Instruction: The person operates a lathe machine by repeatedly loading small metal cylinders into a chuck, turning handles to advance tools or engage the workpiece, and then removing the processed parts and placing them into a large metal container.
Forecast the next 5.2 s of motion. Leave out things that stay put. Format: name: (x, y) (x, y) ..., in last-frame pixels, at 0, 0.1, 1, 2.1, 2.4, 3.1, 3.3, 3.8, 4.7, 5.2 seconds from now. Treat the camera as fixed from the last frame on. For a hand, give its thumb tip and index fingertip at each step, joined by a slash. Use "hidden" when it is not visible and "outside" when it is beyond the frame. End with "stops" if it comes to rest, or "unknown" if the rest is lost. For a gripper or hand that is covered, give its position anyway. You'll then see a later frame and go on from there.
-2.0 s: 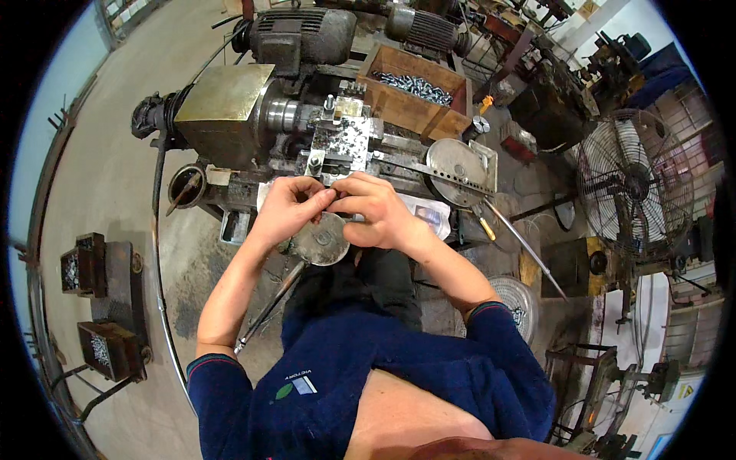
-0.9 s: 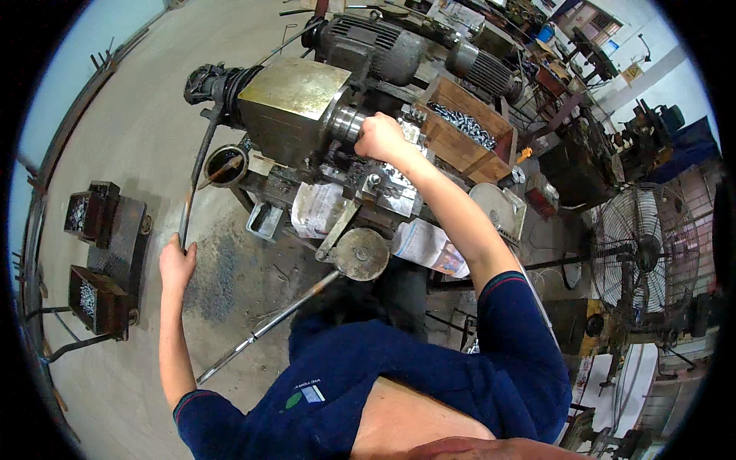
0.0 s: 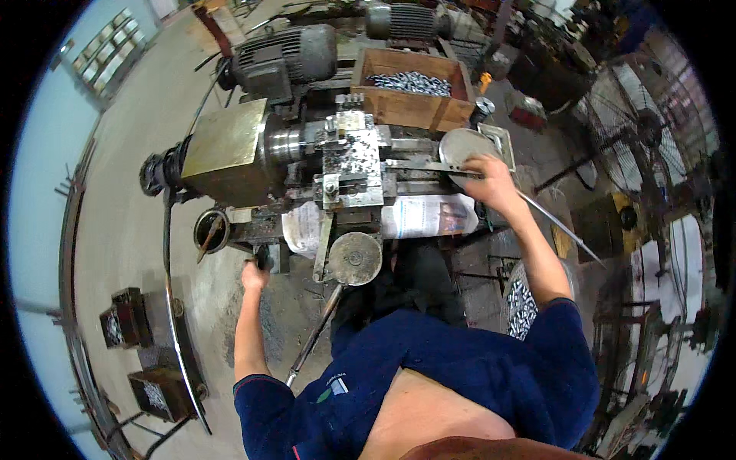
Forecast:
long curved metal lever: (168, 282) (168, 282) (168, 282) (168, 282) (168, 282) (168, 282) (168, 282) (199, 292) (184, 285) (188, 273)
straight steel lever on large disc: (558, 222) (558, 222) (506, 256) (557, 224) stops
left hand: (266, 266)/(253, 258) (261, 272)/(256, 261) (335, 323)/(330, 315) (263, 262)/(251, 262) (275, 256)/(268, 265) (190, 275)/(187, 267) (162, 309)/(161, 315) (213, 308)/(207, 316) (192, 292)/(194, 299) (195, 286)/(196, 293)
right hand: (471, 184)/(466, 168) (507, 205)/(504, 191) (504, 297)/(512, 292) (518, 244)/(533, 220) (501, 261)/(505, 248) (334, 162)/(326, 146) (315, 166)/(312, 155) (315, 163)/(315, 153) (489, 246)/(493, 234) (521, 292)/(524, 290)

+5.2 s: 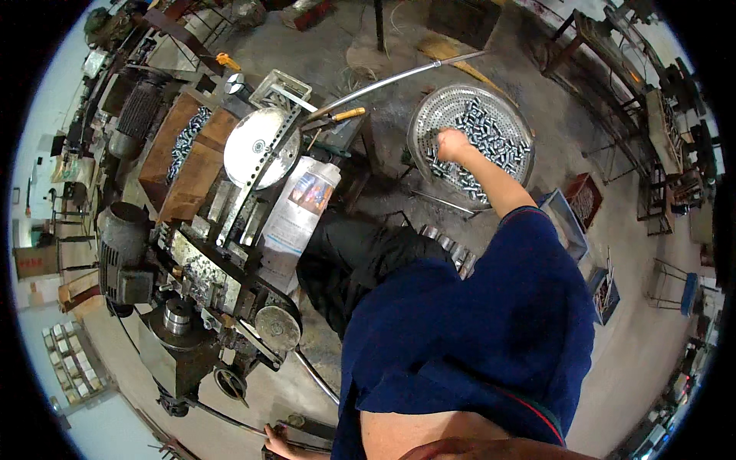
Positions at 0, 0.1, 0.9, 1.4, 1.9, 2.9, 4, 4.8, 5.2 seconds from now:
long curved metal lever: (247, 429) (251, 432) (253, 447) (253, 447) (253, 447) (267, 449) (258, 437) stops
straight steel lever on large disc: (393, 79) (393, 79) (393, 79) (393, 79) (393, 79) (393, 79) (398, 86) (385, 155) (392, 73)
steel tool carriage: (205, 270) (205, 270) (205, 270) (205, 270) (205, 270) (205, 270) (222, 252) (209, 274) (214, 269)
small metal cylinder: hidden (431, 139) (266, 296) (270, 298) (202, 283) (192, 267) (194, 283) stops
left hand: (264, 424)/(271, 426) (266, 427)/(275, 430) (254, 335)/(262, 330) (255, 337)/(268, 334) (247, 404)/(236, 401) (280, 458)/(277, 459) (293, 382)/(286, 381) (277, 370)/(270, 369) (275, 348)/(278, 357)
right hand: (443, 151)/(444, 145) (437, 149)/(438, 144) (288, 333)/(261, 339) (284, 331)/(262, 339) (219, 319)/(207, 318) (197, 298)/(191, 292) (406, 94)/(408, 85) (418, 172)/(421, 161) (395, 72)/(398, 65)

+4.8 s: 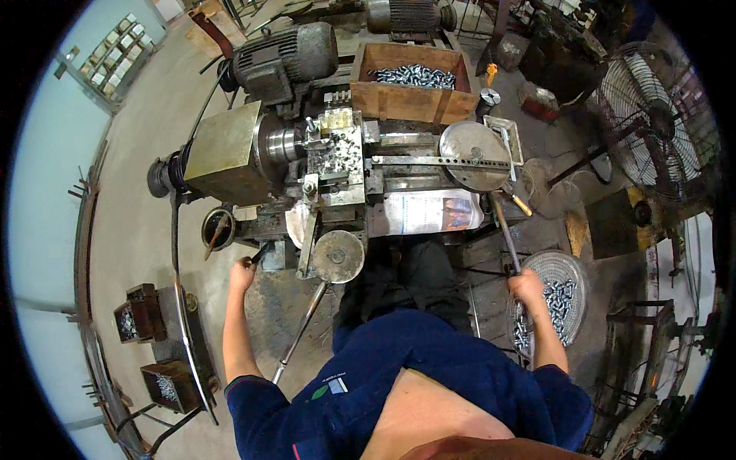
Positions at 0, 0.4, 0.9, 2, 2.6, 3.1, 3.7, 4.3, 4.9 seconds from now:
long curved metal lever: (177, 282) (177, 282) (177, 282) (194, 277) (190, 272) (180, 260) (181, 269) (189, 255) (191, 281)
straight steel lever on large disc: (512, 253) (562, 217) (566, 212) stops
small metal cylinder: hidden hidden hidden hidden hidden hidden (531, 277) (530, 261) (341, 233)
left hand: (254, 265)/(249, 257) (272, 252)/(263, 258) (273, 267)/(263, 263) (213, 303)/(205, 310) (203, 280)/(203, 287) (196, 275)/(199, 279) (195, 280)/(196, 282) (200, 279)/(187, 270) (337, 237)/(337, 239)
right hand: (513, 284)/(518, 281) (563, 218)/(568, 216) (532, 212)/(544, 191) (309, 159)/(311, 148) (427, 157)/(424, 134) (522, 292)/(531, 288) (526, 282)/(531, 279) (517, 270)/(521, 268) (355, 269)/(355, 262)

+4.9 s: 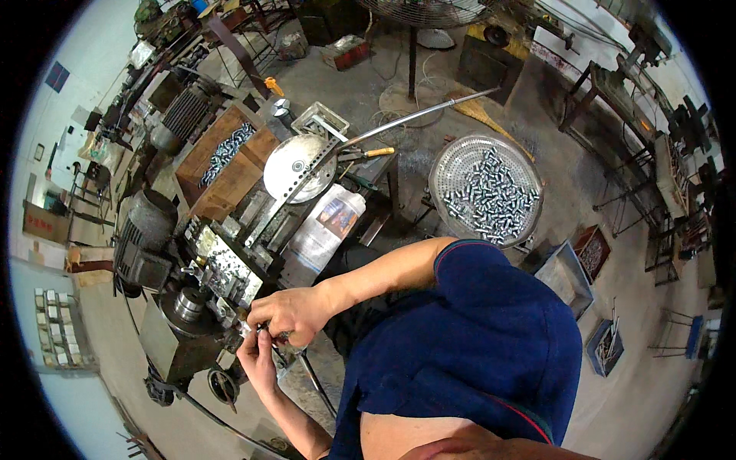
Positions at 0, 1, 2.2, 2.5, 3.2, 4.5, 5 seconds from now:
long curved metal lever: (230, 428) (230, 428) outside (230, 450) stops
straight steel lever on large disc: (420, 113) (420, 113) (420, 113) (420, 113) (413, 115) (418, 159) (412, 129)
steel tool carriage: (227, 267) (227, 267) (227, 267) (227, 267) (246, 257) (226, 279) (226, 277)
small metal cylinder: (260, 327) (232, 338) (199, 291) stops
left hand: (262, 330)/(268, 329) (232, 344)/(244, 344) outside (242, 450)/(233, 449) (271, 385)/(264, 381) (276, 391)/(271, 390) (278, 363)/(280, 373)
right hand: (290, 339)/(285, 335) (256, 335)/(241, 340) (215, 293)/(210, 286) (212, 287)/(198, 285) (412, 125)/(410, 113) (434, 163)/(440, 152) (405, 157)/(393, 127)

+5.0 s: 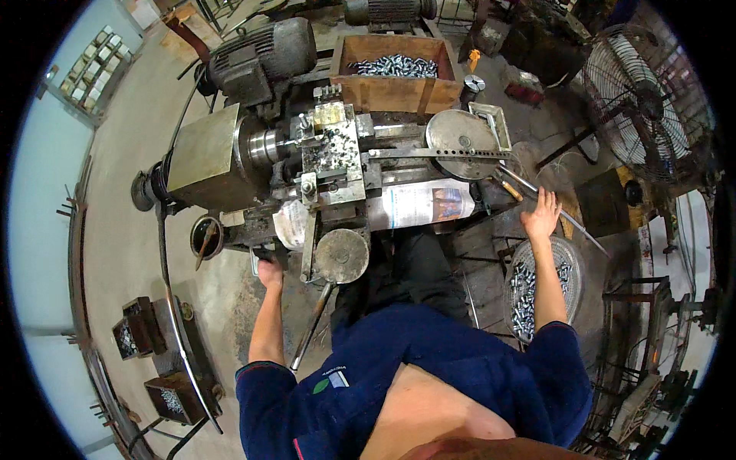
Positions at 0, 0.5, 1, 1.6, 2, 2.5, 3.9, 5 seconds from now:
long curved metal lever: (167, 287) (167, 287) (198, 293) (193, 282) (186, 286) (184, 278) (195, 328) (200, 300)
short black control handle: (263, 255) (246, 265) hidden hidden hidden hidden hidden hidden
small metal cylinder: hidden hidden hidden hidden hidden (536, 267) (338, 216) (295, 137)
left hand: (274, 255)/(265, 262) (252, 272)/(245, 267) (218, 303)/(205, 313) (210, 289)/(209, 292) (200, 295)/(205, 296) (197, 290)/(203, 294) (335, 218)/(340, 229) (219, 316)/(211, 319)
right hand: (529, 214)/(544, 187) (403, 159)/(392, 134) (304, 160)/(302, 150) (409, 101)/(412, 84) (499, 213)/(503, 201) (531, 273)/(535, 272) (364, 251)/(340, 230) (308, 156)/(307, 145)

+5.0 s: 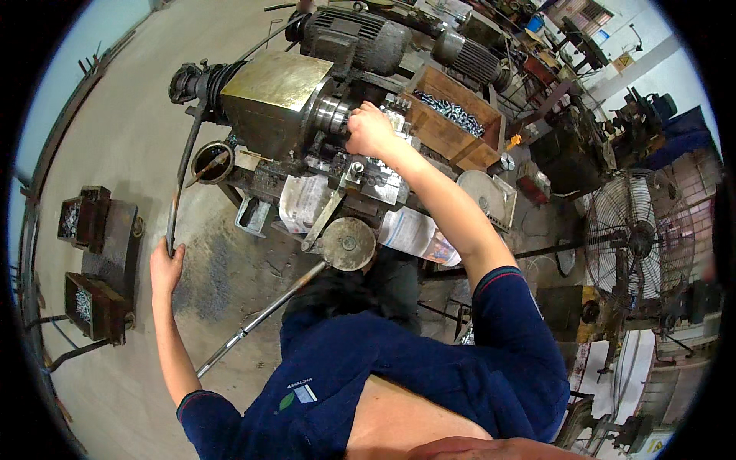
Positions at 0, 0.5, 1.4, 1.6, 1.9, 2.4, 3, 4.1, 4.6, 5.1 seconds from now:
long curved metal lever: (173, 219) (172, 220) (145, 213) (131, 213) (150, 191) (150, 191) (150, 191) (150, 191) (150, 191) (154, 180)
straight steel lever on large disc: (532, 288) (532, 288) (532, 288) (532, 288) (532, 288) (530, 288) (483, 303) (531, 284) (534, 284) (542, 281)
short black control handle: hidden hidden hidden hidden hidden (228, 198) (235, 209) (240, 203) (241, 207) hidden
steel tool carriage: (381, 164) (381, 164) (381, 164) (381, 164) (381, 164) (370, 158) (361, 155) (363, 156) stops
left hand: (181, 246)/(170, 245) (180, 248)/(167, 244) (135, 247)/(131, 245) (122, 230)/(120, 229) (154, 201)/(149, 192) (232, 213)/(235, 206) (211, 268)/(209, 263) (246, 212)/(233, 210) (248, 222)/(237, 216) (164, 176)/(162, 168)
right hand: (354, 142)/(358, 132) (353, 142)/(356, 132) (356, 144)/(353, 132) (358, 144)/(355, 131) (387, 160)/(381, 136) (504, 260)/(512, 247) (475, 332)/(482, 331) (530, 285)/(533, 285) (520, 284)/(536, 271) (361, 152)/(360, 134)

